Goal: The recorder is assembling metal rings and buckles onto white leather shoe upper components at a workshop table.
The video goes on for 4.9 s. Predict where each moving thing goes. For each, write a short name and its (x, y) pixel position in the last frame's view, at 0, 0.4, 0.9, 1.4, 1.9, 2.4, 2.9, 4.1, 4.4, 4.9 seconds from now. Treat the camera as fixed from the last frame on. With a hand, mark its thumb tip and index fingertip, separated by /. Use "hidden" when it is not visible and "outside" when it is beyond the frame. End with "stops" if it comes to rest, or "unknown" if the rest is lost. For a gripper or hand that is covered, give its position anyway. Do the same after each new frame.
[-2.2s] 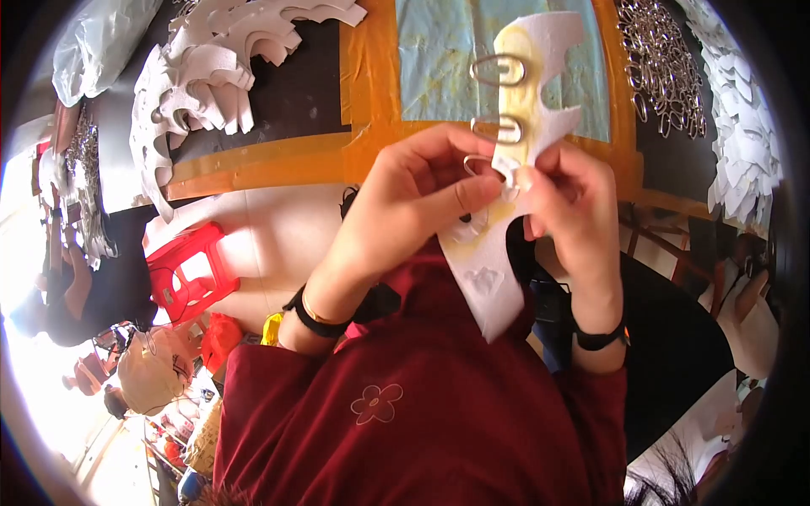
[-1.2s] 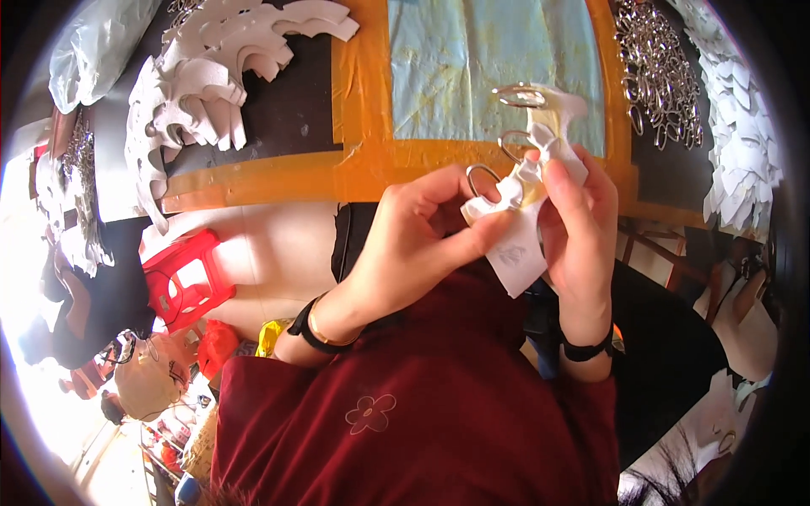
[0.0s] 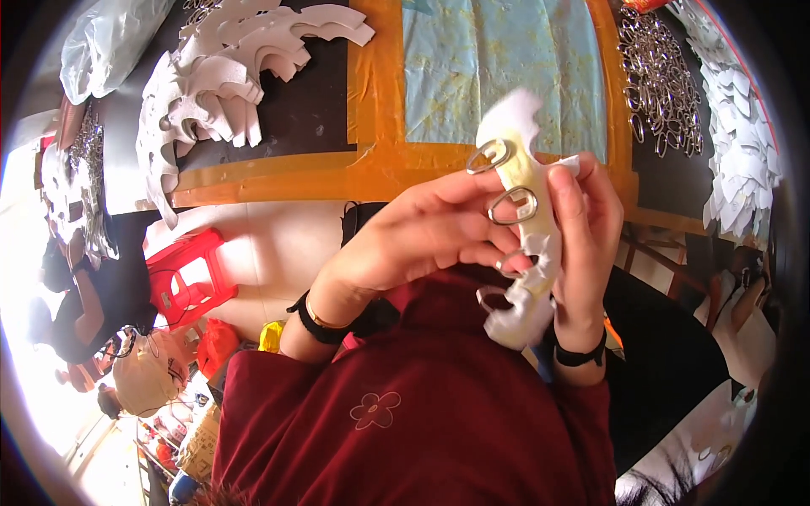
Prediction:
white leather shoe piece with metal rings: (532, 221) (509, 217) (512, 202) (489, 137) (559, 125) (572, 149) (562, 163) hidden hidden hidden
left hand: (481, 224)/(518, 180) (505, 204)/(505, 174) (476, 188)/(495, 174) (473, 169)/(480, 163) (513, 186)/(517, 167) (534, 179)/(528, 162) (533, 178)/(526, 136) unknown
right hand: (556, 167)/(546, 175) (532, 180)/(538, 193) (535, 162)/(540, 184) (525, 177)/(534, 164) (531, 179)/(543, 159) (560, 221)/(571, 176) (600, 201)/(569, 188) unknown

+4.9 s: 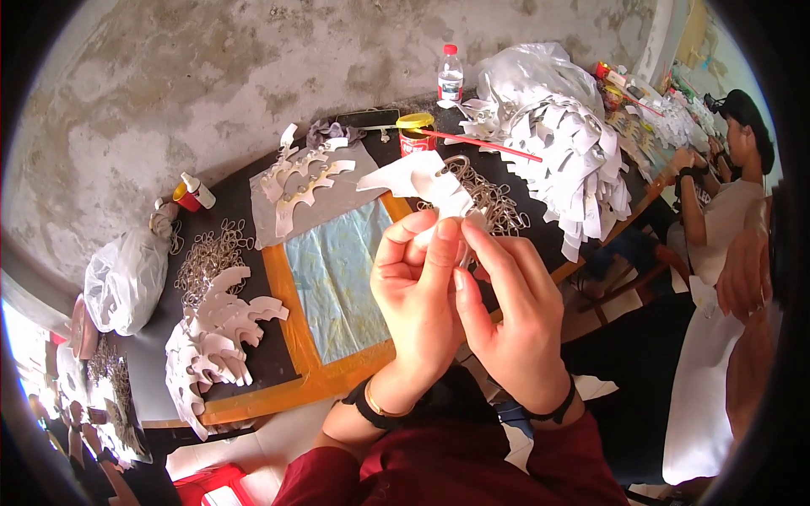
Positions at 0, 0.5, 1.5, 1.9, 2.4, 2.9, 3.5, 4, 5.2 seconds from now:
white leather shoe piece with metal rings: (443, 197) (441, 199) (390, 242) (428, 254) (418, 246) (402, 255) (393, 254) (401, 259) (395, 257)
white leather shoe cutout: hidden hidden hidden hidden hidden hidden (607, 139) (627, 128) (589, 96)
left hand: (440, 230)/(428, 213) (435, 232)/(423, 216) (397, 280)/(378, 267) (423, 282)/(408, 272) (414, 273)/(403, 265) (394, 270)/(383, 269) (380, 269)/(376, 263) stops

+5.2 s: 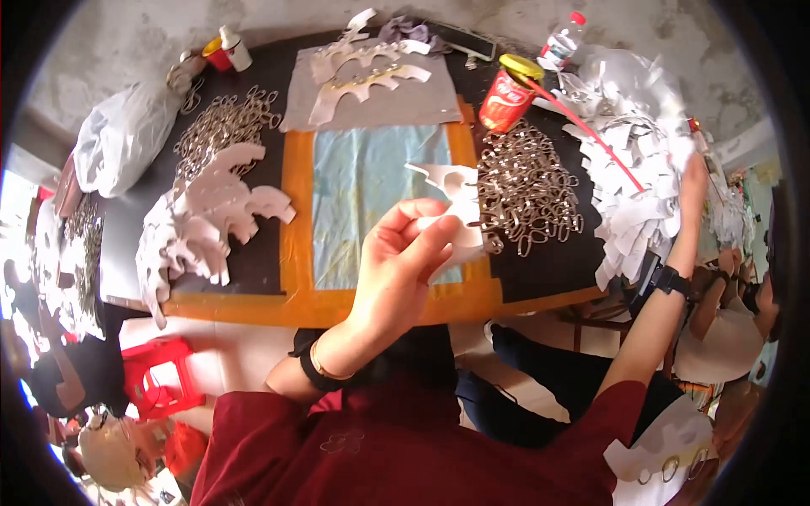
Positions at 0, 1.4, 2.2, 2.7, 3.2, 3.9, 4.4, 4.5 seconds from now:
white leather shoe piece with metal rings: (458, 213) (377, 251) (378, 240) (380, 233) (392, 235) (370, 224) (359, 219) (361, 217)
left hand: (444, 222)/(438, 208) (364, 264)/(362, 236) (376, 269)/(363, 261) (379, 268)/(368, 260) (376, 267)/(369, 256) (370, 246)/(382, 246) (357, 248)/(365, 244) (359, 247)/(363, 247)
right hand: (692, 163)/(695, 159) (402, 276)/(418, 271) (397, 272)/(411, 265) (407, 267)/(402, 260) (414, 270)/(407, 261) (393, 256)/(395, 247) (379, 250)/(390, 246) (382, 251)/(392, 246)

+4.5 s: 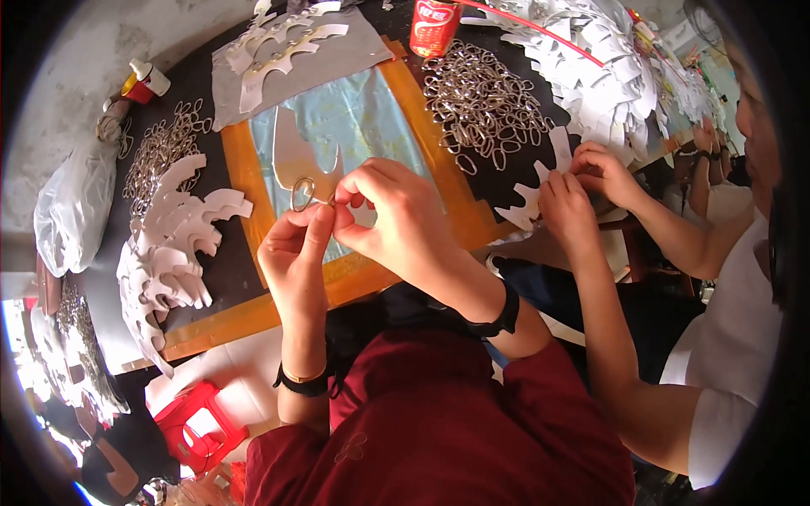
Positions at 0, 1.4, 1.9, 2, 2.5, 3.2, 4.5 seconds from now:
white leather shoe piece with metal rings: (311, 180) (332, 191) (345, 210) (342, 201) (357, 217) (353, 227) (371, 206)
left hand: (320, 212)/(324, 211) (329, 216)/(328, 216) (340, 211)/(336, 219) (342, 216)/(337, 223) (342, 217)/(344, 222) (335, 212)/(337, 220) (359, 217)/(353, 208)
right hand: (346, 209)/(353, 198) (359, 215)/(360, 200) (371, 214)/(372, 190) (364, 214)/(359, 199) (373, 218)/(376, 205) (371, 217)/(371, 205) (374, 210)/(379, 198)

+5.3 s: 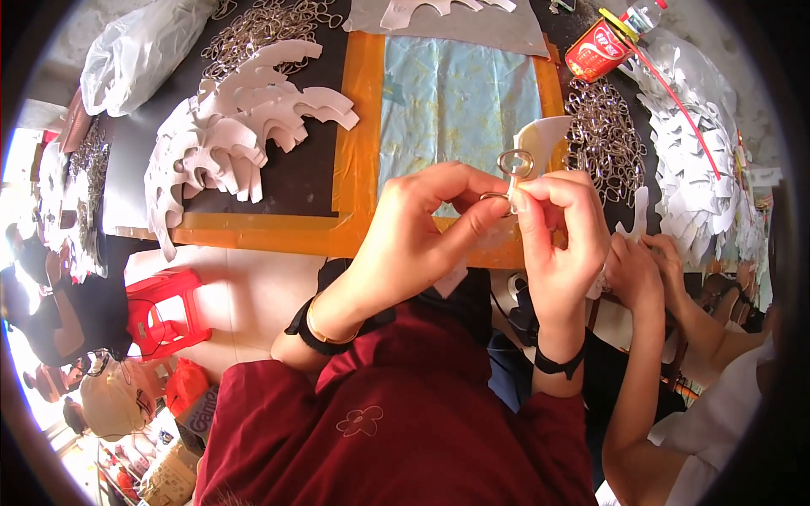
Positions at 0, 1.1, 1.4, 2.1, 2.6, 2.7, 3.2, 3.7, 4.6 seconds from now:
white leather shoe piece with metal rings: (516, 187) (487, 159) (481, 162) (477, 165) (472, 178) (470, 175) (638, 158) (725, 232) (726, 247)
left hand: (504, 212)/(500, 193) (479, 177)/(478, 175) (469, 185)/(467, 190) (478, 190)/(469, 183) (476, 196)/(469, 185) (473, 187)/(469, 177) (607, 178)/(606, 171) (702, 228)/(699, 216) (707, 242)/(712, 221)
right hand: (518, 191)/(532, 189) (502, 196)/(522, 189) (498, 196)/(515, 189) (490, 192)/(506, 186) (504, 196)/(505, 198) (505, 197)/(504, 201) (617, 199)/(647, 204) (705, 253)/(721, 260) (706, 257)/(720, 261)

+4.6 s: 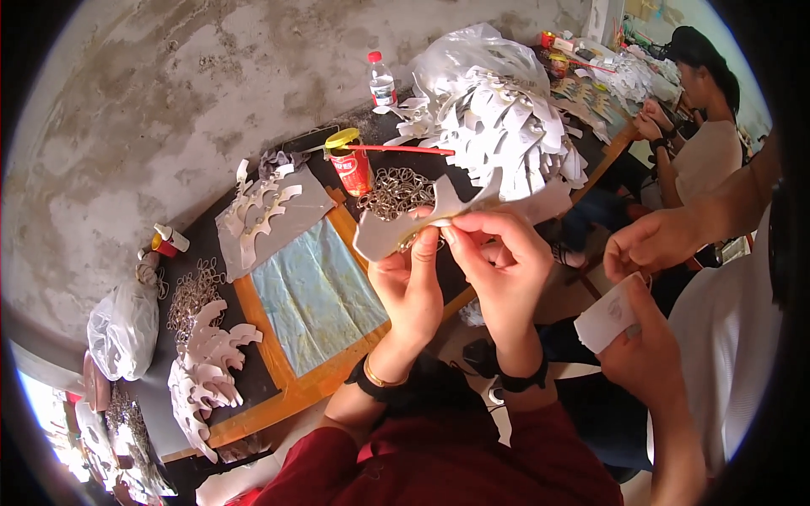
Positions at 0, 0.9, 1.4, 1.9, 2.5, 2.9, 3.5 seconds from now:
white leather shoe piece with metal rings: (443, 213) (441, 239) (443, 226) (420, 218) (444, 207) (449, 126) (449, 126)
left hand: (428, 232)/(421, 214) (423, 250)/(408, 254) (424, 244)/(424, 240) (408, 261)/(349, 262) (426, 218)/(402, 208) (428, 220)/(424, 214) (339, 302)/(347, 295)
right hand: (449, 234)/(462, 220) (444, 256)/(455, 247) (444, 242)/(455, 233) (443, 243)/(450, 232) (447, 229)/(453, 222) (464, 259)/(470, 243) (385, 294)/(382, 284)

